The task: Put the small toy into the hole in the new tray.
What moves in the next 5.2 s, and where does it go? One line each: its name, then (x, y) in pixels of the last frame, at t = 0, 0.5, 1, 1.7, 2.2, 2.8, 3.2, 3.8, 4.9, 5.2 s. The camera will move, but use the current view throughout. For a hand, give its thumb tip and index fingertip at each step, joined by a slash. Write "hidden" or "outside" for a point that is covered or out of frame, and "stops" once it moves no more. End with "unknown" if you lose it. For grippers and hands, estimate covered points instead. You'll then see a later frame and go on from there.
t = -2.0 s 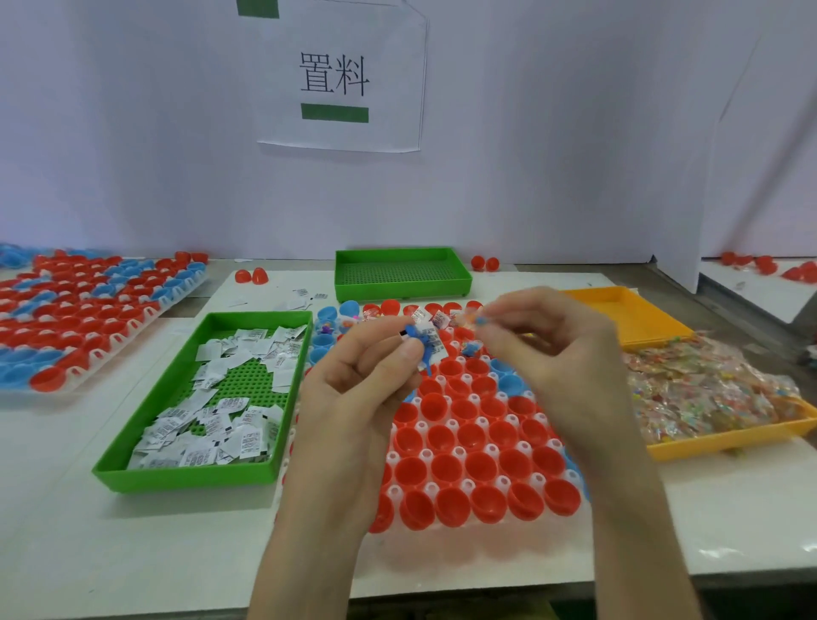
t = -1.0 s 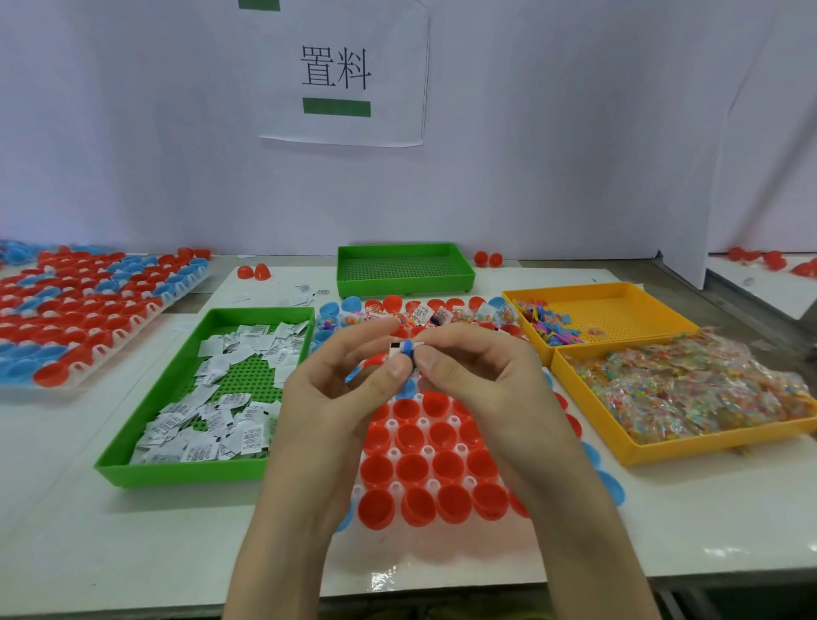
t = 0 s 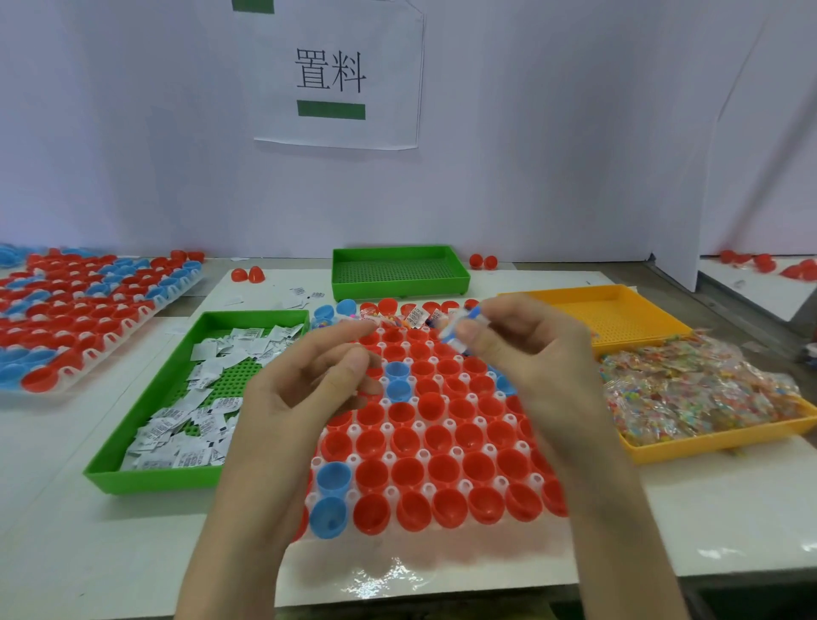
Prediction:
blue toy with folded paper slip: (461, 325) (448, 323) (434, 341) (443, 345) stops
folded white paper slip: hidden hidden hidden hidden hidden hidden hidden (265, 340) (393, 339) (393, 362)
small blue plastic toy: hidden hidden hidden hidden hidden hidden hidden hidden (402, 340) (399, 362)
left hand: (371, 356)/(374, 326) (275, 343)/(285, 334) (247, 340)/(258, 332) (241, 343)/(251, 334) (239, 344)/(248, 336) (263, 423)/(284, 404) (256, 416)/(257, 391) (271, 342)/(263, 324) (379, 347)/(392, 319) (406, 368)/(408, 345)
right hand: (457, 327)/(463, 319) (439, 332)/(450, 327) (430, 349)/(441, 350) (438, 352)/(438, 337) (433, 342)/(441, 344) (513, 292)/(509, 285) (553, 321)/(556, 326) (516, 264)/(501, 255) (413, 340)/(408, 327) (407, 360)/(394, 349)

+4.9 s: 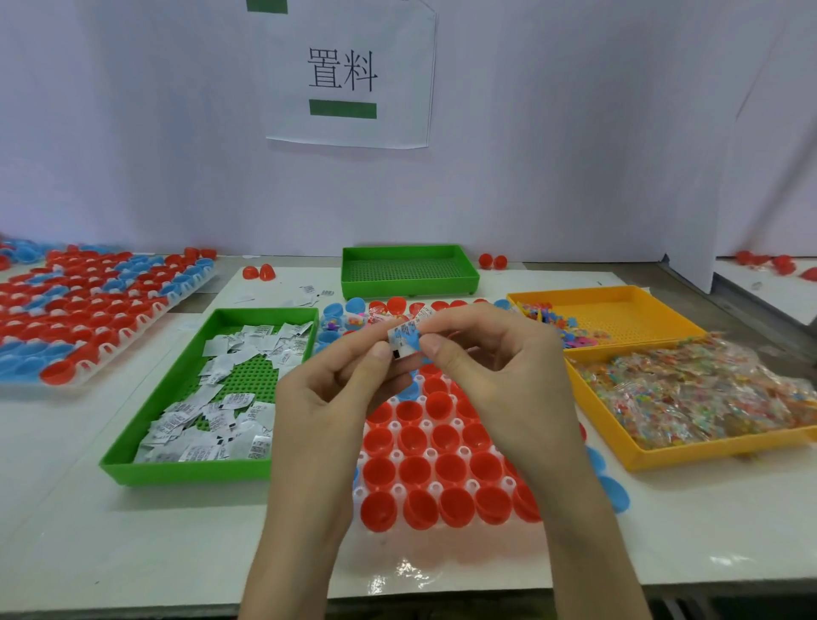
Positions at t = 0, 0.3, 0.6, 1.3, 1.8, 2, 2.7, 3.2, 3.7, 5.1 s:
folded white paper slip: (402, 337) (401, 361) (396, 361) (398, 359) (434, 371) (446, 371) (410, 353) (421, 317) (426, 345) hidden
small blue plastic toy: (411, 339) (408, 361) (405, 365) (407, 361) (443, 373) (454, 375) (408, 360) (430, 325) hidden hidden
small clear toy packet: hidden hidden hidden (616, 357) (534, 317) (452, 340) hidden hidden hidden hidden
left hand: (388, 346)/(401, 318) (414, 367)/(416, 344) (396, 372)/(396, 341) (396, 368)/(396, 334) (433, 384)/(427, 356) (447, 391)/(442, 360) (413, 373)/(405, 324) (272, 346)/(283, 331) (267, 352)/(276, 340) (268, 357)/(277, 348)
right hand: (422, 339)/(417, 326) (415, 359)/(403, 348) (577, 327)/(570, 312) (626, 351)/(620, 344) (539, 320)/(556, 300) (459, 347)/(465, 327) (414, 364)/(418, 324) (430, 322)/(422, 306) (425, 353)/(419, 344) (381, 340)/(379, 342)

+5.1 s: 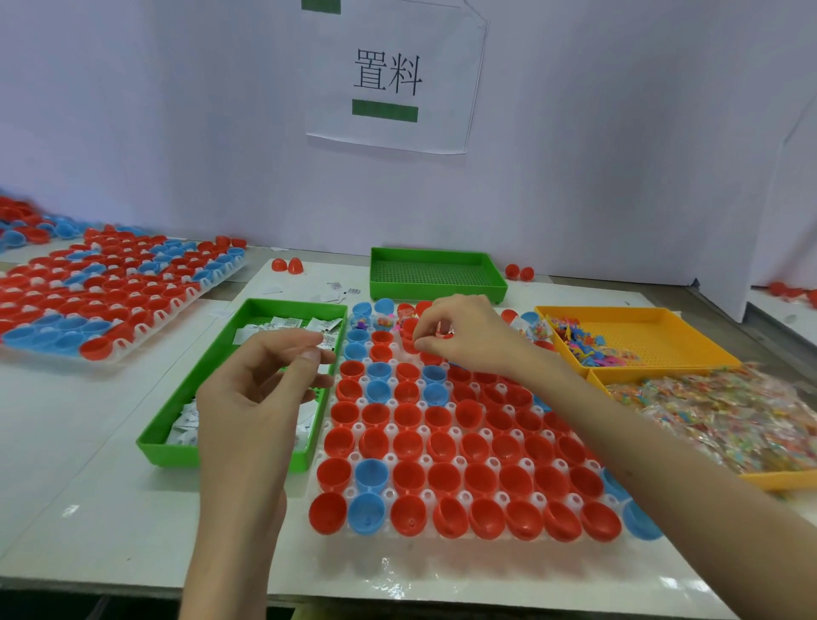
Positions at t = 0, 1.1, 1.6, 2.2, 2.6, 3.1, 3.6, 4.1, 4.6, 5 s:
small clear toy packet: hidden hidden hidden hidden hidden (580, 296) (588, 336) (535, 339) (466, 366) (448, 374)
folded white paper slip: hidden hidden hidden hidden hidden hidden hidden hidden (330, 347) (438, 361)
left hand: (312, 352)/(326, 344) (310, 356)/(321, 344) (307, 354)/(317, 341) (319, 350)/(331, 339) (320, 352)/(331, 340) (300, 412)/(318, 380) (304, 404)/(309, 381) (304, 410)/(313, 379) (340, 350)/(323, 342) (418, 349)/(436, 337)
right hand: (412, 343)/(411, 345) (391, 350)/(393, 345) (403, 342)/(392, 338) (541, 363)/(533, 365) (547, 376)/(535, 377) (585, 287)/(574, 307) (591, 317)/(569, 331) (542, 323)/(514, 339) (477, 346)/(456, 361) (449, 362)/(457, 362)

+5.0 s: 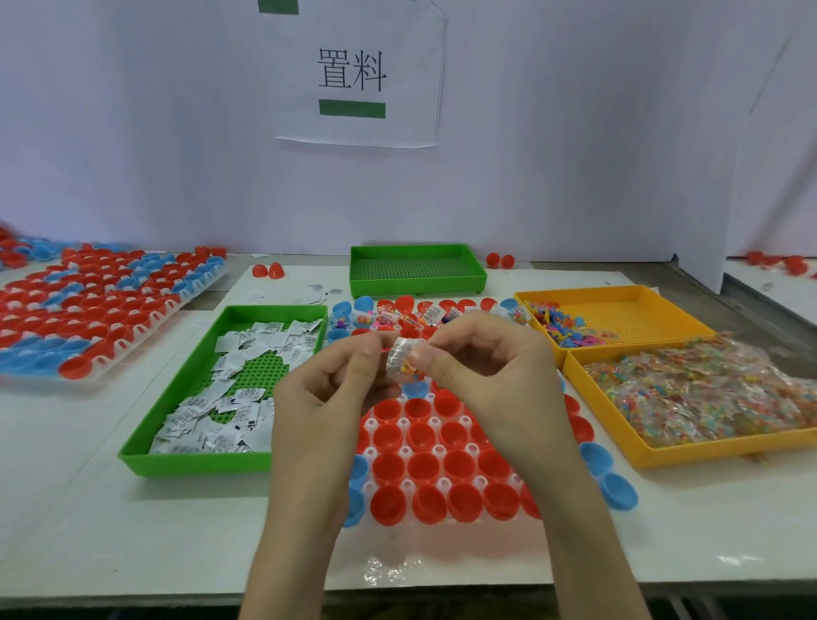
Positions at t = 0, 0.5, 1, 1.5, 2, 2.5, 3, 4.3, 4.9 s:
small clear toy packet: (411, 364) (418, 380) (430, 339) (456, 315) (483, 352) (456, 355) (462, 304) (400, 346) (408, 348)
folded white paper slip: (400, 353) (410, 365) (421, 323) (453, 299) (487, 335) (461, 339) (467, 298) (404, 344) (407, 345)
small blue plastic toy: hidden hidden (574, 328) (594, 291) (510, 301) (478, 355) hidden hidden hidden
left hand: (376, 342)/(397, 329) (417, 381)/(421, 356) (417, 345)/(423, 314) (450, 318)/(448, 295) (485, 357)/(483, 323) (450, 359)/(453, 333) (335, 329)/(339, 317) (273, 430)/(296, 385) (251, 364)/(246, 345)
right hand: (412, 353)/(420, 352) (413, 360)/(420, 361) (569, 334)/(568, 334) (591, 296)/(598, 296) (503, 315)/(510, 291) (475, 323)/(452, 319) (470, 297)/(478, 285) (403, 344)/(397, 338) (608, 349)/(606, 347)

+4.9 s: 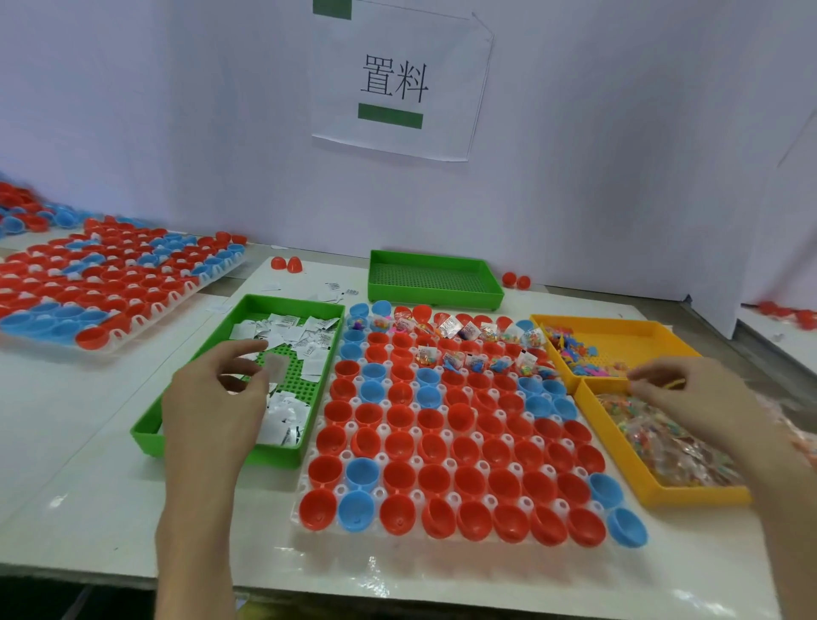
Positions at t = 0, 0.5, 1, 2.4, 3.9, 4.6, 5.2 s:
folded white paper slip: (274, 368) (291, 353) (443, 344) (454, 357) (426, 338) (449, 334) (467, 336)
small clear toy packet: hidden (636, 385) (548, 324) (456, 351) (431, 354) hidden hidden
small blue plastic toy: hidden hidden hidden hidden (549, 317) (464, 336) (471, 342)
left hand: (272, 356)/(270, 336) (288, 357)/(304, 343) (434, 344)/(451, 329) (457, 363)/(461, 347) (423, 333)/(426, 326) (446, 344)/(444, 323) (458, 343)/(464, 330)
right hand: (624, 382)/(622, 380) (626, 383)/(631, 381) (550, 319)/(563, 288) (461, 364)/(457, 350) (551, 314)/(545, 300) (465, 352)/(463, 337) (453, 361)/(460, 357)

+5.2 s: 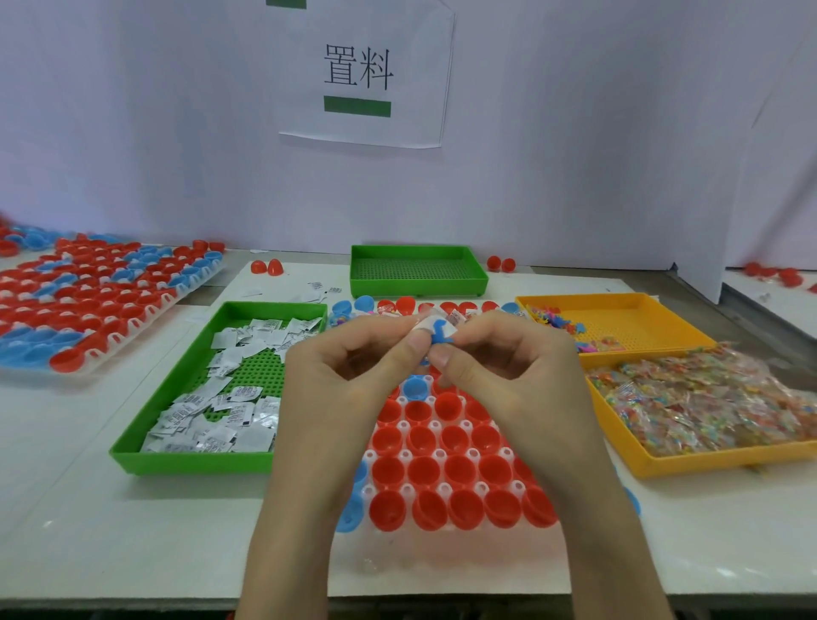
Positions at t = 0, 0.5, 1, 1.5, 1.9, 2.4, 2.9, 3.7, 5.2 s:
folded white paper slip: (434, 325) (427, 338) (405, 345) (386, 322) (384, 341) (381, 350) stops
small blue plastic toy: (439, 331) (435, 336) (417, 341) (389, 330) (387, 347) (385, 354) stops
left hand: (427, 333)/(434, 319) (439, 356)/(441, 315) (407, 358)/(405, 346) (292, 358)/(297, 348) (281, 406)/(307, 378) (277, 406)/(305, 379) (272, 405)/(303, 377) (259, 407)/(268, 383) (289, 338)/(289, 336)
right hand: (427, 352)/(433, 347) (429, 348)/(433, 329) (410, 349)/(406, 335) (384, 319)/(384, 316) (379, 334)/(383, 335) (374, 341)/(379, 342) (372, 338)/(377, 335) (612, 381)/(610, 355) (470, 310)/(470, 289)

